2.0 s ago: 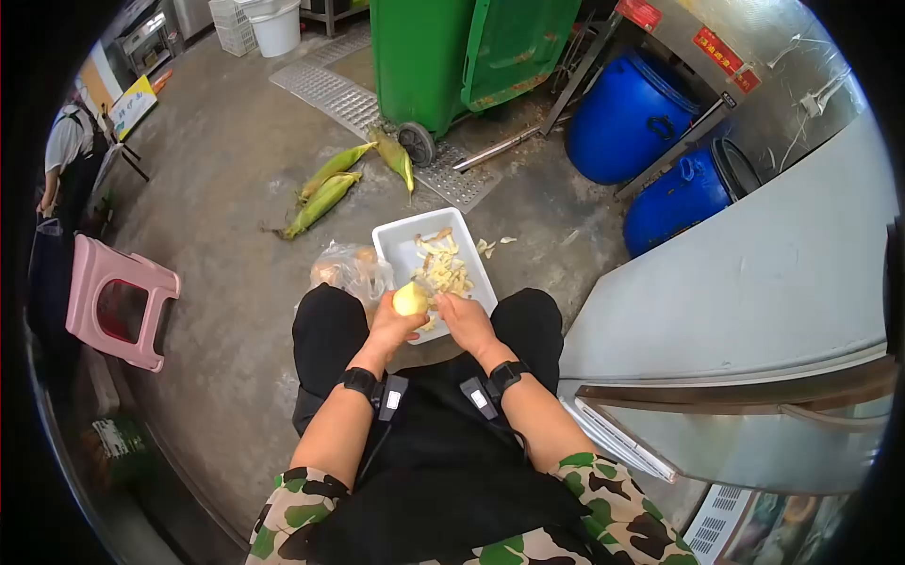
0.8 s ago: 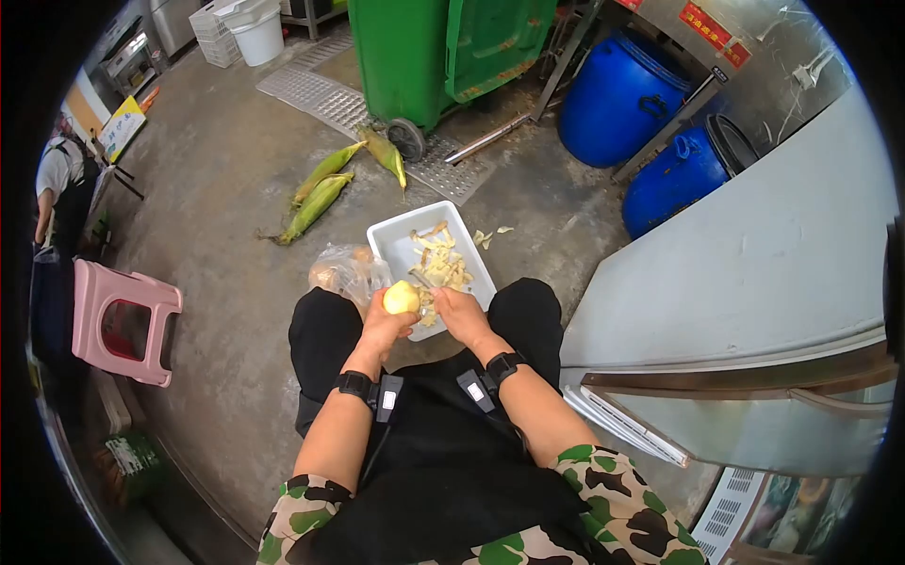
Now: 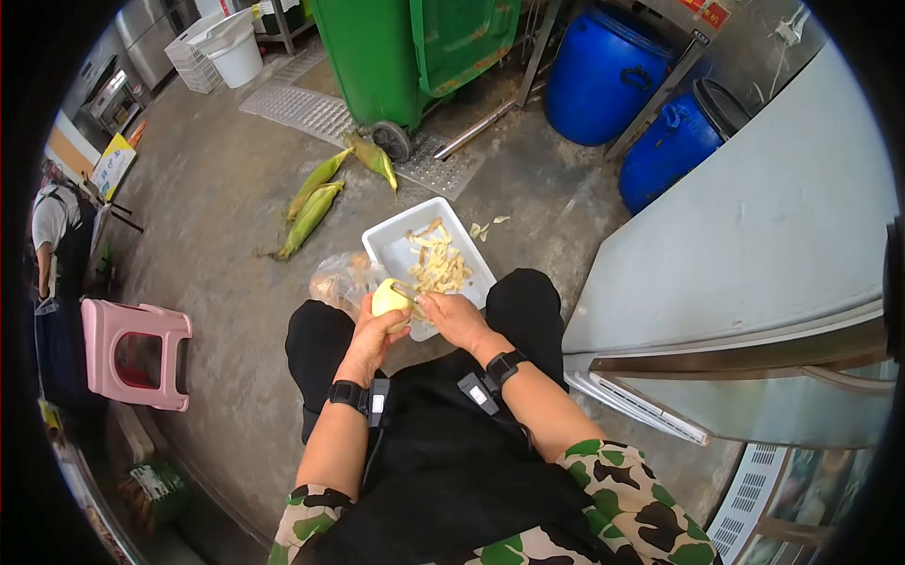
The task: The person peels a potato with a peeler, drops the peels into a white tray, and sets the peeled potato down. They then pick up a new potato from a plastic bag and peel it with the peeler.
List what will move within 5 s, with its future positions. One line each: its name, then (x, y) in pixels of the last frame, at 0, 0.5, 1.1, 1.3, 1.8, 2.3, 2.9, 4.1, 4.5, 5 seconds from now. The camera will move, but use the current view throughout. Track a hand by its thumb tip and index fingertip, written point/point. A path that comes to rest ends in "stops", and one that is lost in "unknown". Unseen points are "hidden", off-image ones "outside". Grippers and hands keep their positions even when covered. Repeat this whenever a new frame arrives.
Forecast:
small round peeled potato: (390, 301) (387, 295) (390, 291) (402, 288) (410, 271) (406, 267) (417, 270) (411, 259) (397, 253) (397, 253)
metal vegetable peeler: (407, 294) (403, 293) (405, 287) (415, 276) (415, 263) (414, 262) (430, 261) (400, 283) (409, 286) (424, 326)
left hand: (407, 313)/(390, 290) (401, 307)/(390, 287) (401, 304)/(394, 284) (407, 304)/(403, 283) (383, 277)/(395, 270) (358, 262)/(398, 265) (374, 268)/(409, 266) (383, 272)/(404, 275) (382, 284)/(386, 284) (386, 290)/(384, 285)
right hand: (423, 296)/(428, 309) (419, 294)/(423, 310) (419, 294)/(423, 307) (429, 280)/(437, 296) (431, 272)/(426, 292) (433, 269)/(428, 286) (438, 273)/(442, 286) (418, 285)/(424, 295) (421, 294)/(430, 303) (438, 333)/(439, 330)

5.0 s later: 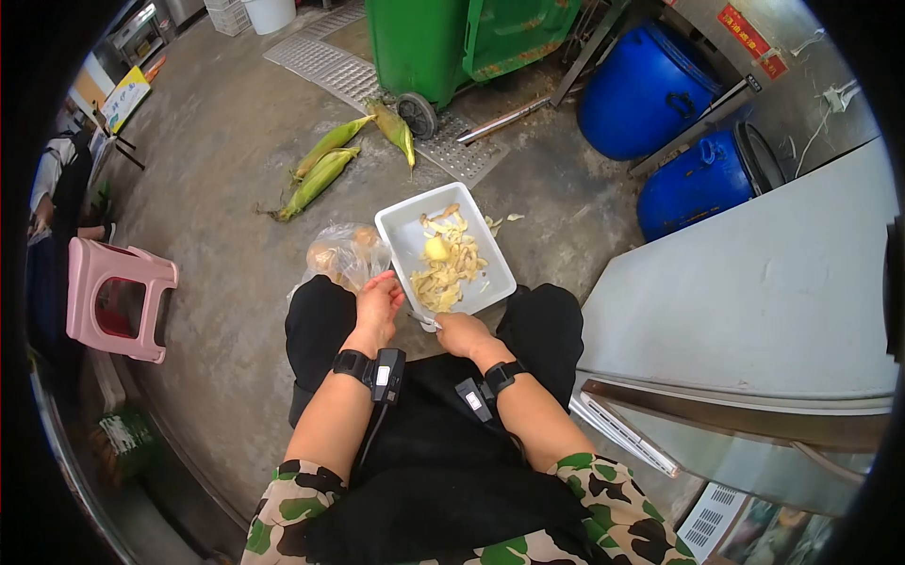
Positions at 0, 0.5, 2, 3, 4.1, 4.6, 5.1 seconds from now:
small round peeled potato: (437, 250) (437, 250) (399, 236) (410, 229) stops
metal vegetable peeler: (426, 321) (444, 310) (419, 262) (493, 175) (470, 171) (462, 171) (477, 175)
left hand: (393, 278)/(392, 272) (368, 269)/(368, 260) (313, 181)/(317, 176) (353, 296)/(355, 290) (353, 268)/(346, 256) (373, 303)/(360, 300) (360, 288)/(342, 274)
right hand: (440, 331)/(440, 327) (454, 321)/(454, 320) (415, 274)/(413, 274) (492, 175)/(483, 172) (471, 174)/(462, 174) (464, 178)/(453, 176) (480, 172)/(467, 174)

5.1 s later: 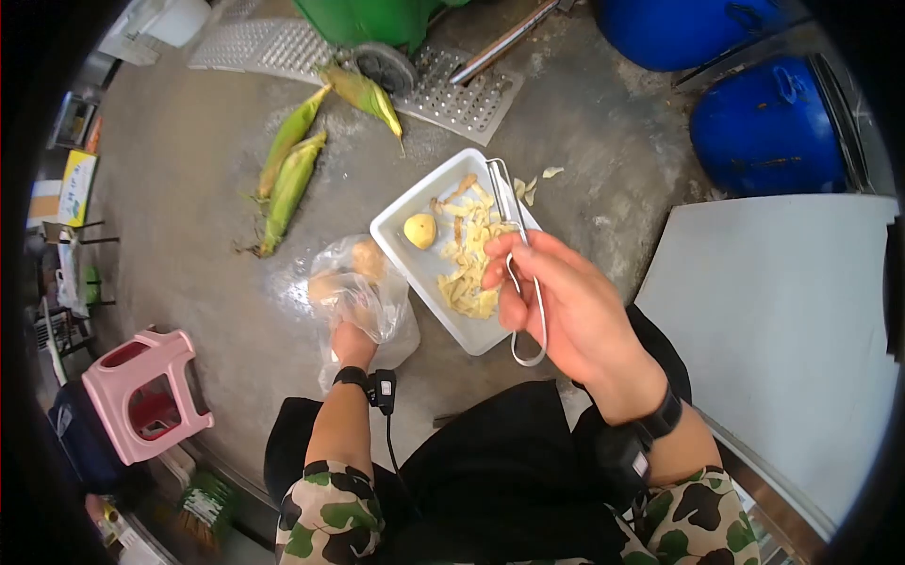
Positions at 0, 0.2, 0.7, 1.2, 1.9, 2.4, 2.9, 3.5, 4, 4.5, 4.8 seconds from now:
metal vegetable peeler: (515, 251) (544, 243) (480, 356) (441, 313) (422, 355) (449, 297) (397, 372) (442, 303) (407, 378) (425, 313) (424, 302)
large oblong potato: hidden (376, 336) (415, 344) (432, 354) (388, 337) (413, 360) (377, 340) (402, 357) (389, 332) (404, 363) (400, 362)
left hand: (380, 330)/(354, 314) (384, 367)/(363, 319) (357, 323)/(432, 306) (391, 313)/(446, 321) (331, 317)/(397, 305) (374, 328)/(429, 329) (329, 324)/(385, 306) (363, 332)/(420, 314) (344, 312)/(398, 291) (366, 336)/(419, 324) (367, 337)/(416, 328)
right hand: (521, 250)/(492, 248) (555, 235)/(519, 239) (511, 383)/(519, 370) (465, 328)/(485, 328) (448, 371)/(465, 364) (463, 308)/(482, 315) (422, 382)/(440, 373) (464, 311)/(477, 323) (428, 386)/(448, 374) (446, 323)/(471, 327) (445, 312)/(466, 319)

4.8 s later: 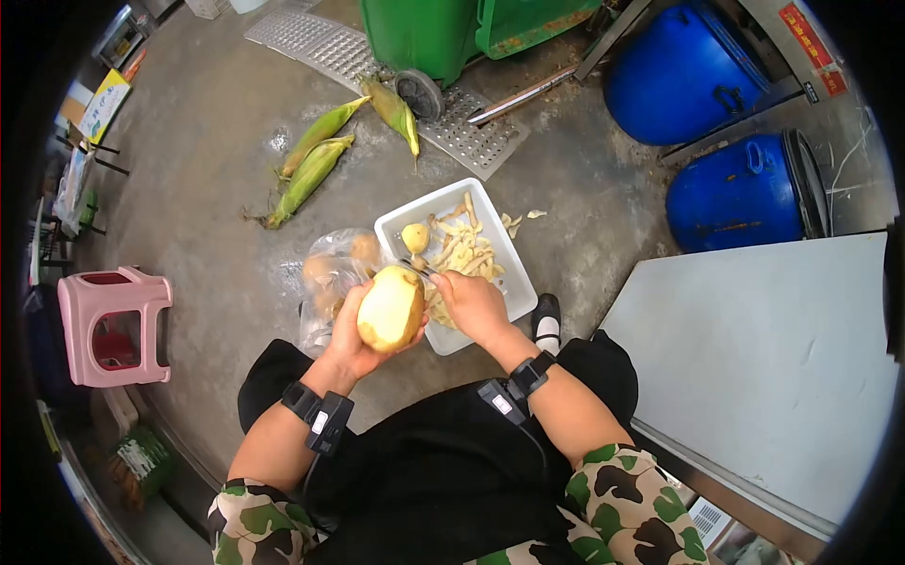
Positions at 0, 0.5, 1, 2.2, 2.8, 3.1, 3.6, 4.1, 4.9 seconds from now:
metal vegetable peeler: (420, 270) (447, 281) (423, 273) (426, 270) (425, 272) (445, 283) (429, 273) (428, 277) (439, 283)
large oblong potato: (392, 308) (399, 295) (406, 300) (391, 296) (399, 311) (405, 311) (409, 309) (405, 299) (412, 303)
left hand: (372, 279)/(411, 285) (371, 259)/(416, 262) (383, 262)/(423, 271) (364, 261)/(405, 267) (379, 273)/(419, 285) (384, 286)/(420, 285) (426, 334)/(412, 277) (425, 327)/(407, 272) (423, 338)/(411, 273)
right hand: (436, 278)/(449, 293) (463, 288)/(471, 301) (442, 284)/(455, 295) (439, 288)/(448, 300) (437, 283)/(452, 295) (461, 290)/(469, 306) (450, 283)/(456, 303) stops

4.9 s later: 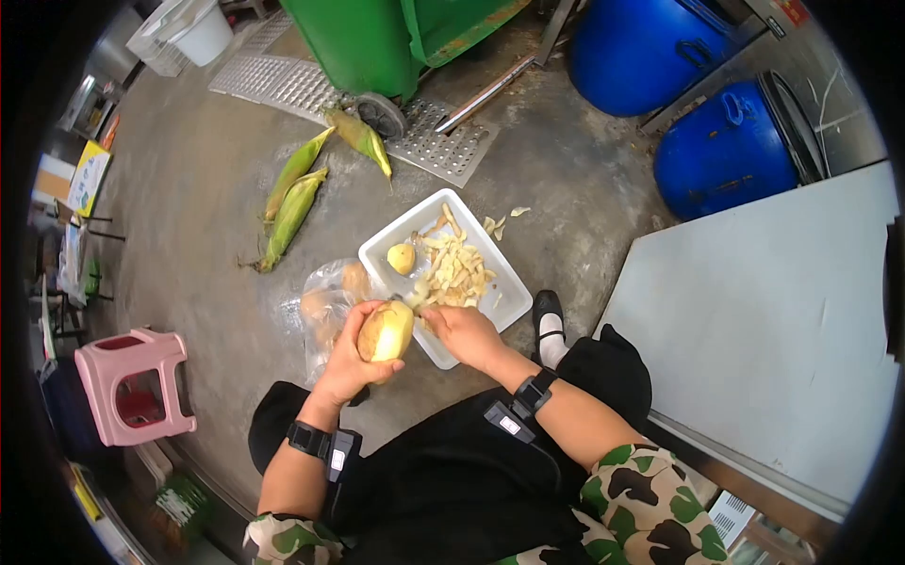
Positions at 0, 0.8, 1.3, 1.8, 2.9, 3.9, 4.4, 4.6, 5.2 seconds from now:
metal vegetable peeler: (414, 307) (422, 307) (383, 331) (402, 296) (401, 295) (383, 322) (407, 287) (375, 321) (391, 285)
large oblong potato: (386, 332) (381, 332) (364, 306) (389, 327) (381, 310) (369, 325) (364, 316) (359, 308) (374, 323)
left hand: (401, 364)/(381, 303) (391, 349)/(378, 297) (341, 292)/(372, 284) (371, 304)/(392, 303) (356, 288)/(381, 285) (352, 303)/(375, 302) (334, 295)/(372, 289) (329, 291)/(358, 284) (353, 302)/(383, 302)
right hand: (425, 310)/(436, 326) (435, 311)/(443, 331) (399, 340)/(413, 339) (418, 306)/(438, 311) (413, 311)/(432, 317) (402, 324)/(421, 328) (422, 298)/(433, 314) (389, 331)/(411, 332) (407, 294)/(427, 302)

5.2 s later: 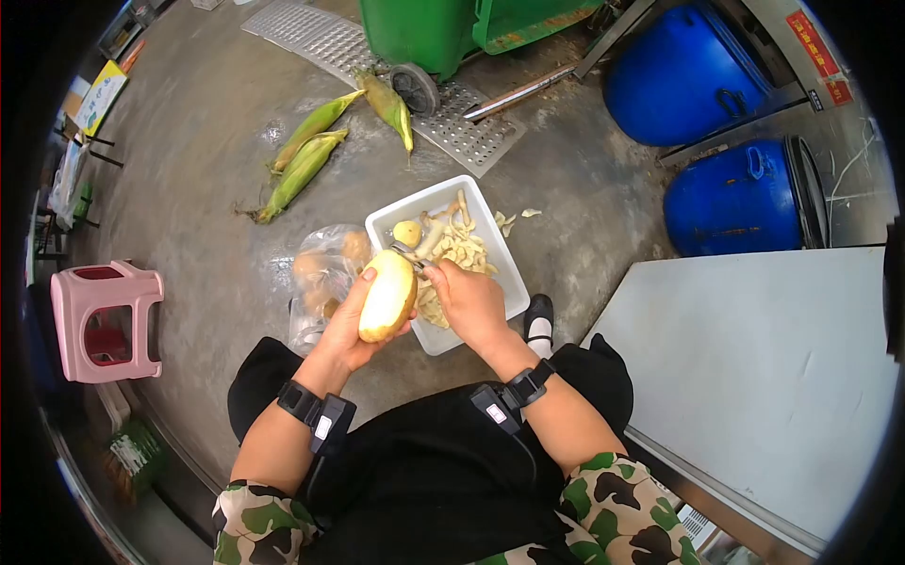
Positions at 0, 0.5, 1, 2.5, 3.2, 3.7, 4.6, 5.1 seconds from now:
metal vegetable peeler: (412, 258) (427, 261) (427, 266) (409, 266) (424, 252) (412, 264) (531, 319) (540, 380)
large oblong potato: (386, 295) (382, 294) (395, 320) (380, 295) (384, 291) (384, 304) (454, 387) (475, 384)
left hand: (371, 269)/(399, 275) (356, 261)/(398, 268) (376, 278)/(416, 296) (359, 262)/(396, 277) (356, 257)/(400, 267) (365, 271)/(403, 284) (416, 363)/(479, 359) (443, 358)/(499, 357)
right hand: (428, 272)/(444, 283) (444, 277)/(454, 292) (442, 278)/(454, 291) (424, 282)/(439, 290) (437, 270)/(448, 289) (432, 275)/(446, 287) (533, 343)/(526, 342) (557, 398)/(550, 397)

